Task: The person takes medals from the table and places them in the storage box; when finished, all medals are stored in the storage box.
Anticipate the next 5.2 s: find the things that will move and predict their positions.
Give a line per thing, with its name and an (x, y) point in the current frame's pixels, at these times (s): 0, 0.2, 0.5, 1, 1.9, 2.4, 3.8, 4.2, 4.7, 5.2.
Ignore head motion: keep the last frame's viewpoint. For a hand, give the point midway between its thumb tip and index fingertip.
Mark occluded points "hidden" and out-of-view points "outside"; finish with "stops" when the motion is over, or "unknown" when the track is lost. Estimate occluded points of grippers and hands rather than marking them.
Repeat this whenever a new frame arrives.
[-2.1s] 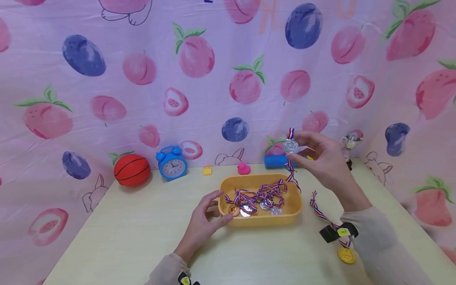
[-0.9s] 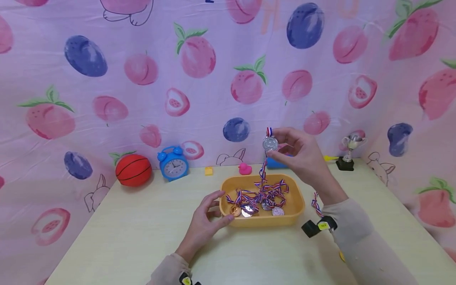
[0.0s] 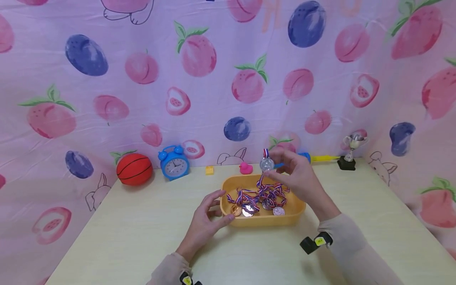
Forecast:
silver medal with striped ribbon: (266, 165) (266, 170) (267, 179) (265, 189) (266, 196) (264, 201) (267, 213) stops
right hand: (262, 162) (262, 167) (263, 175) (262, 185) (262, 191) (260, 197) (274, 173) (290, 162) (315, 165) (335, 187)

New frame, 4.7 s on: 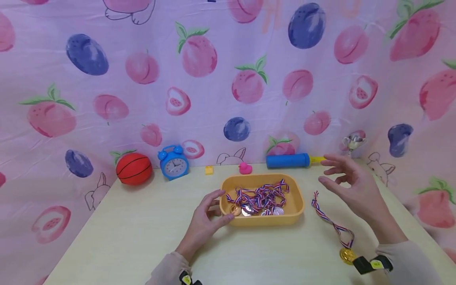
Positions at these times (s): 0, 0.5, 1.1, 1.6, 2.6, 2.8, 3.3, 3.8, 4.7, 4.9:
gold medal with striped ribbon: (348, 256) (348, 256) (348, 256) (348, 256) (348, 256) (347, 254) (347, 253) (347, 251) (353, 235) (353, 234)
right hand: (314, 165) (334, 187) (341, 209) (340, 226) (336, 242) (337, 243) (337, 242) (336, 239) (343, 228) (344, 226)

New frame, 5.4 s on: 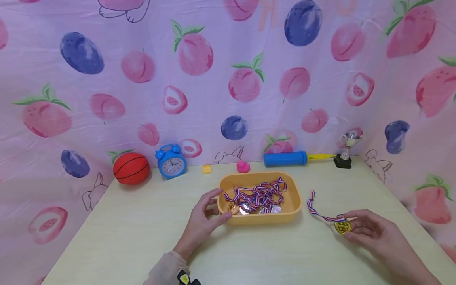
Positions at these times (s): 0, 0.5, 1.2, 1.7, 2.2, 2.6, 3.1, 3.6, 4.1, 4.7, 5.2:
gold medal with striped ribbon: (343, 226) (336, 215) (329, 189) (320, 172) (312, 156) (298, 148) (291, 154) (288, 163) (286, 172) (285, 182) (281, 187)
right hand: (335, 218) (329, 210) (323, 185) (316, 170) (308, 154) (295, 148) (288, 152) (286, 160) (284, 168) (282, 177) (279, 183)

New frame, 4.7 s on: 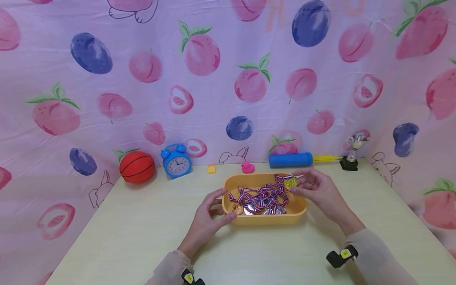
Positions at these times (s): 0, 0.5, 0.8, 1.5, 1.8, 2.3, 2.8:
gold medal with striped ribbon: (290, 183) (286, 189) (282, 190) (272, 194) (273, 198) (272, 208) (272, 208)
right hand: (287, 179) (284, 184) (282, 185) (271, 189) (271, 192) (275, 188) (278, 184)

